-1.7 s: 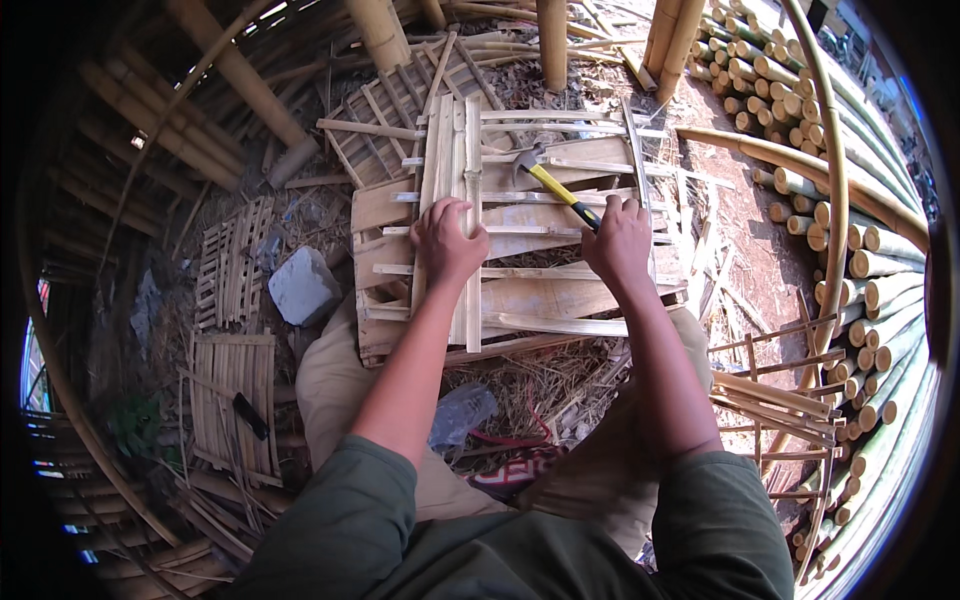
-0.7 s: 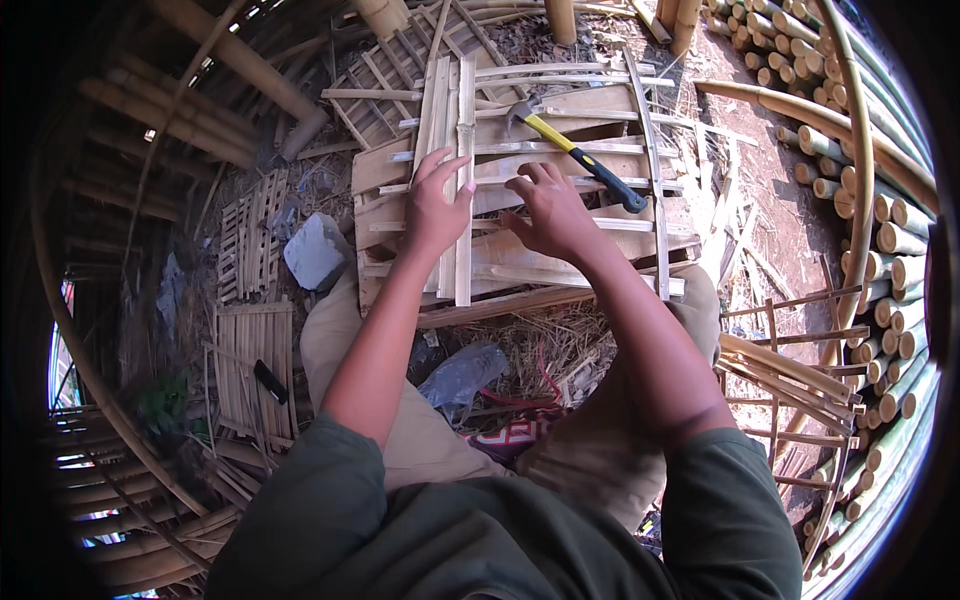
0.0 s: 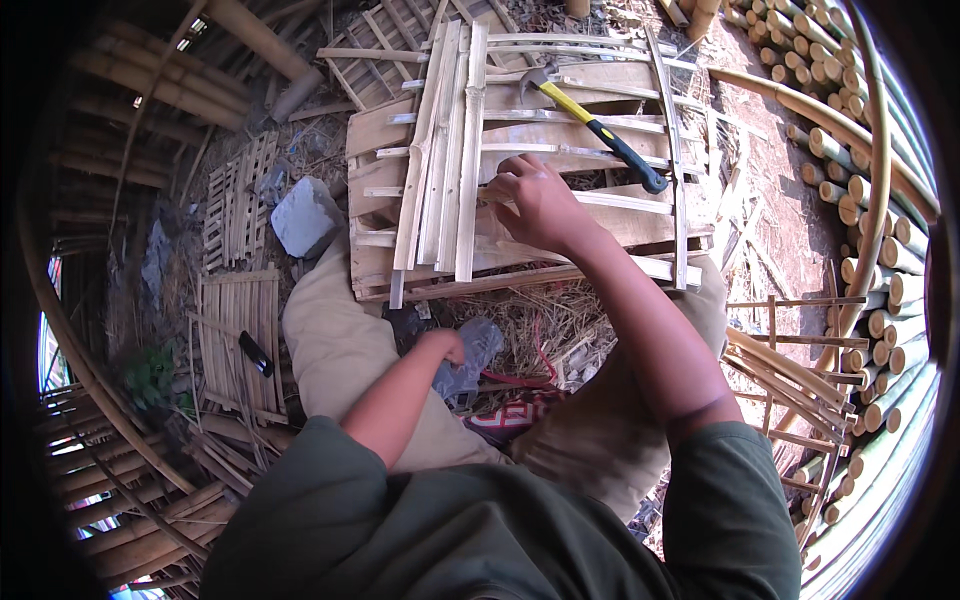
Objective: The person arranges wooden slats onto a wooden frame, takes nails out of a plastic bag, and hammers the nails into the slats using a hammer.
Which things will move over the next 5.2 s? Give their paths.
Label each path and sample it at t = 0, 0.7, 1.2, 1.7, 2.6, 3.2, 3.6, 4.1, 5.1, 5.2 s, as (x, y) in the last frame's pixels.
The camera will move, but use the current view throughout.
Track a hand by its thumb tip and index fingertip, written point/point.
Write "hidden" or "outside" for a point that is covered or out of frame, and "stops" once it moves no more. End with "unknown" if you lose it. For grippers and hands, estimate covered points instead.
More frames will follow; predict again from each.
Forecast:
clear plastic bag of nails: (470, 357) (500, 386) (519, 338) (496, 210) (487, 226) (487, 232) (489, 228) (505, 235) (490, 232) (489, 232)
left hand: (453, 372)/(448, 364) (493, 374)/(486, 361) (497, 303)/(511, 296) (489, 235)/(461, 174) (461, 221)/(471, 203) (460, 212)/(459, 195) (471, 228)/(484, 214) (489, 243)/(496, 204) (484, 254)/(487, 196) (483, 255)/(487, 198)
right hand: (499, 209)/(498, 196) (522, 180)/(531, 187) (574, 121)/(563, 148) (524, 207)/(511, 179) (527, 196)/(528, 183) (504, 208)/(493, 194) (509, 222)/(504, 173) (536, 201)/(523, 201) (535, 212)/(508, 205) (529, 215)/(505, 203)

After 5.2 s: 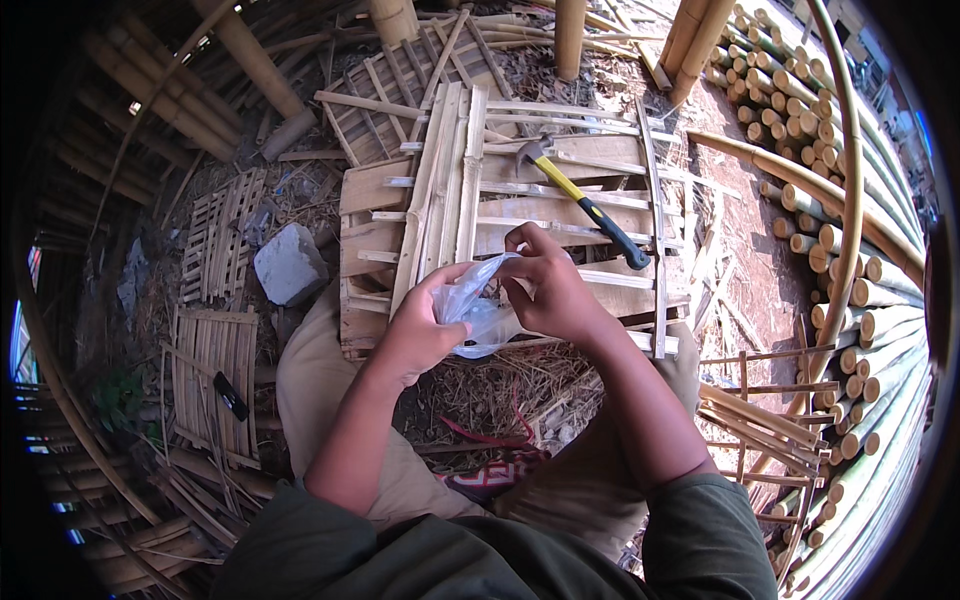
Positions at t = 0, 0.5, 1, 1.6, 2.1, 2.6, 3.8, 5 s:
claw hammer with yellow and black handle: (582, 199) (582, 199) (582, 199) (582, 199) (582, 199) (582, 199) (589, 191) (653, 195)
clear plastic bag of nails: (477, 306) (481, 307) (492, 326) (516, 425) (501, 397) stops
small metal nail: hidden hidden (509, 287) (516, 252) (504, 272) (478, 309) hidden hidden
left hand: (470, 327)/(475, 270) (473, 329)/(480, 284) (459, 341)/(471, 310) (505, 417)/(518, 417) (527, 400)/(512, 392) (480, 316)/(484, 293) (396, 268)/(393, 264) (415, 255)/(415, 256)
right hand: (515, 288)/(493, 277) (508, 292)/(499, 280) (519, 282)/(519, 276) (532, 247)/(528, 244) (516, 269)/(516, 268) (488, 312)/(484, 307) (595, 207)/(606, 211) (648, 199)/(653, 228)

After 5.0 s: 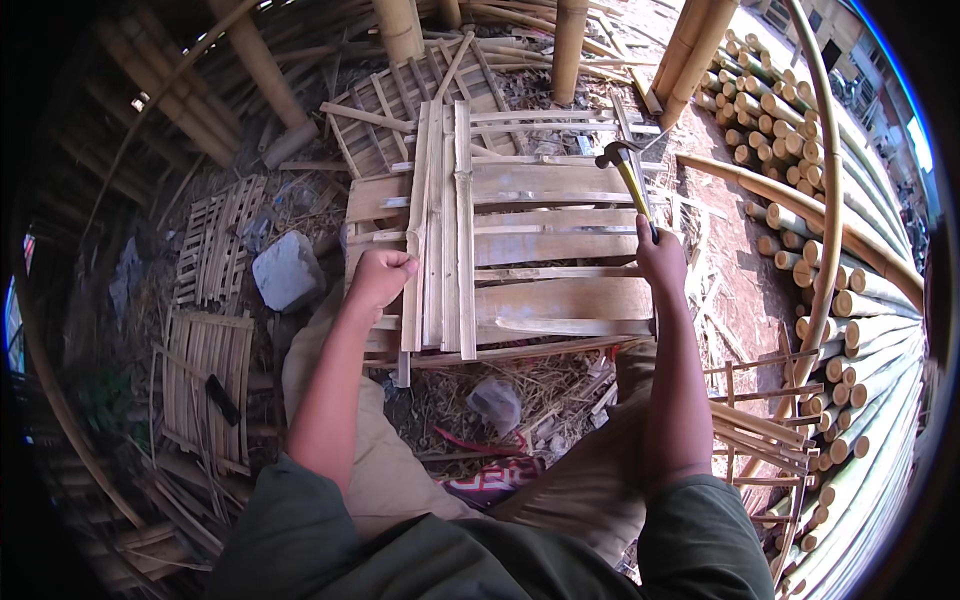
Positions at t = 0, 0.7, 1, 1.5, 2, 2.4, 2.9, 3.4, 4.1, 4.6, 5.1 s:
claw hammer with yellow and black handle: (643, 213) (609, 201) (624, 209) (642, 256) (655, 248) (653, 216) (624, 225) (626, 239) (603, 241) (613, 230) (613, 230)
wooden frame with bamboo slats: (513, 226) (485, 230) (484, 231) (495, 231) (492, 229) (478, 223) (470, 232) (473, 232) (477, 227) (482, 220) (483, 218)
left hand: (418, 264)/(417, 266) (400, 292)/(403, 297) (401, 282)/(407, 287) (403, 270)/(407, 276) (398, 271)/(403, 275) (407, 286)/(414, 290) (440, 302)/(445, 304) (374, 261)/(370, 260) (393, 263)/(393, 261) (391, 235)/(395, 233) (392, 232)/(393, 229)
right hand: (639, 216)/(643, 244) (599, 204)/(616, 225) (613, 210)/(636, 237) (625, 250)/(624, 282) (637, 235)/(632, 265) (636, 201)/(635, 234) (608, 220)/(622, 246) (593, 250)/(610, 267) (578, 258)/(592, 264) (587, 248)/(593, 251) (587, 243)/(595, 252)

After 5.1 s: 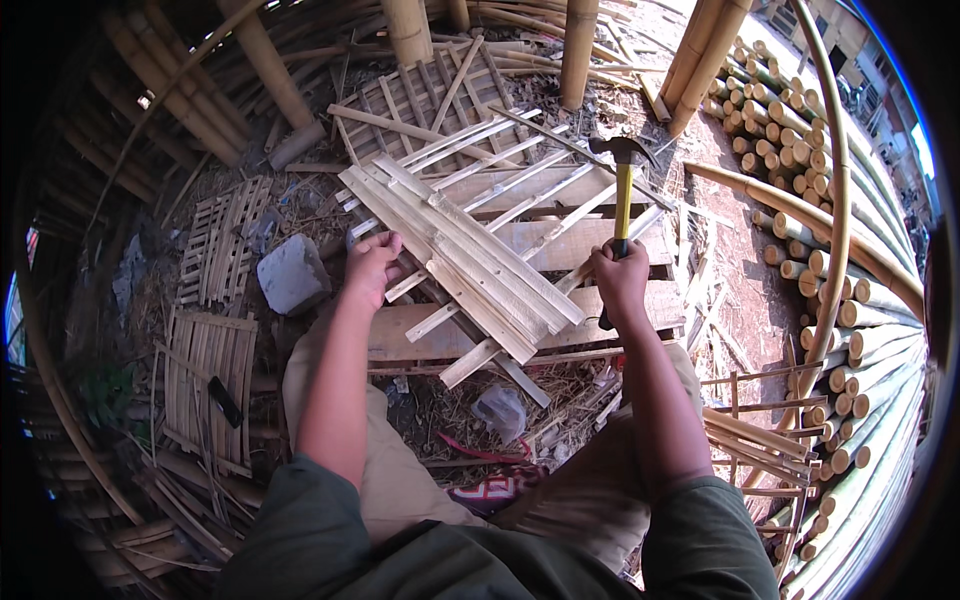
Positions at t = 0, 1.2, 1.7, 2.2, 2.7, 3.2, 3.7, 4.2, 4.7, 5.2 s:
claw hammer with yellow and black handle: (621, 238) (602, 222) (622, 241) (606, 217) (623, 231) (645, 256) (652, 254) (651, 248) (661, 245) (696, 214)
wooden frame with bamboo slats: (490, 225) (471, 234) (471, 232) (452, 223) (455, 228) (470, 219) (472, 214) stops
small metal nail: hidden hidden hidden hidden hidden hidden (485, 331) (570, 212) (572, 220) (581, 219)
left hand: (397, 237)/(398, 234) (400, 269)/(399, 267) (401, 274)/(403, 269) (400, 273)/(402, 270) (413, 278)/(415, 275) (444, 287)/(445, 281) (503, 327)/(499, 324) (573, 214)/(573, 207) (573, 223)/(571, 215) (580, 224)/(578, 216)
right hand: (594, 251)/(602, 261) (581, 235)/(601, 248) (589, 263)/(613, 270) (576, 229)/(597, 241) (593, 248)/(603, 257) (622, 296)/(639, 282) (629, 273)/(644, 281) (630, 255)/(646, 283) (645, 245)/(653, 278) (684, 211)/(681, 223)

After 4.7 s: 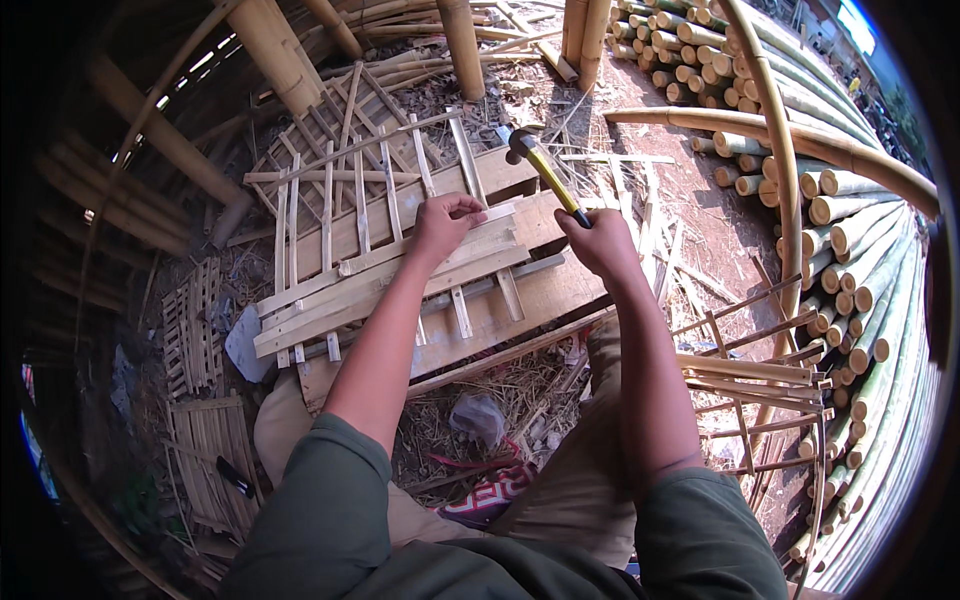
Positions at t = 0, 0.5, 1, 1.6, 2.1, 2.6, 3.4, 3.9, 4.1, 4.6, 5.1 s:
claw hammer with yellow and black handle: (576, 211) (595, 168) (533, 226) (553, 233) (546, 239) (550, 239) (547, 233) (547, 237) stops
left hand: (484, 218)/(481, 211) (492, 217)/(489, 209) (493, 216)/(479, 189) (493, 220)/(476, 189) (494, 220)/(479, 189) (453, 208)/(459, 195) (394, 219)/(382, 188) (410, 214)/(383, 192) (412, 214)/(386, 193) unknown
right hand: (558, 217)/(579, 247) (577, 170)/(584, 183) (530, 230)/(548, 251) (545, 235)/(564, 254) (538, 243)/(561, 263) (542, 241)/(562, 262) (541, 235)/(556, 257) (540, 239)/(559, 260) (540, 243)/(561, 263) (538, 238)/(560, 256) (533, 236)/(555, 253)

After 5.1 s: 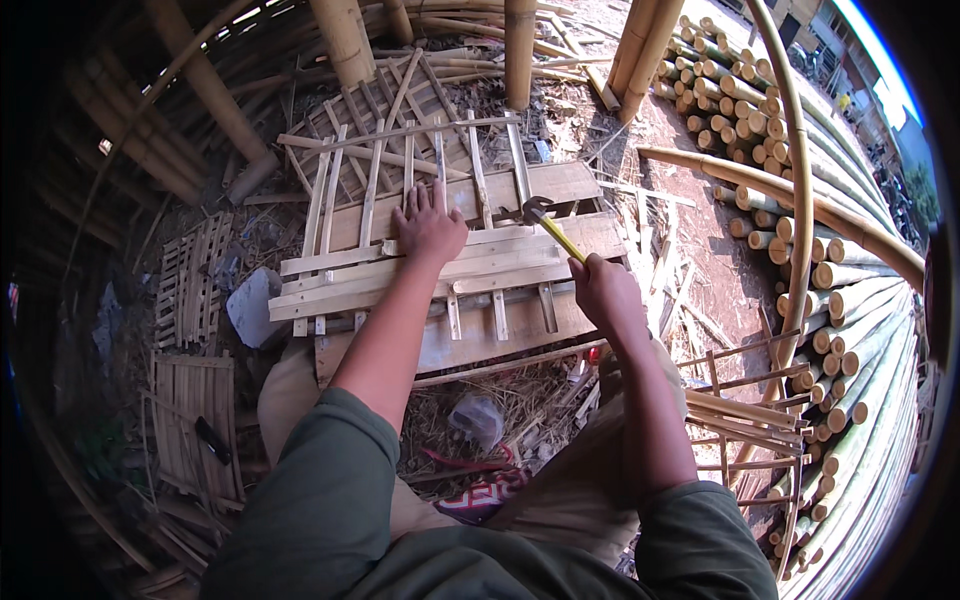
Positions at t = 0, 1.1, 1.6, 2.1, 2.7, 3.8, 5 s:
claw hammer with yellow and black handle: (579, 258) (601, 231) (566, 223) (562, 233) (586, 214) (587, 225) (603, 215)
left hand: (454, 211)/(432, 180) (458, 208)/(442, 175) (535, 159)/(536, 140) (529, 178)/(539, 168) (508, 256)/(496, 218) (506, 247)/(496, 219) unknown
right hand: (574, 254)/(589, 273) (589, 225)/(591, 235) (556, 217)/(556, 239) (551, 230)/(561, 255) (579, 211)/(577, 219) (560, 207)/(577, 229) (546, 188)/(574, 212)

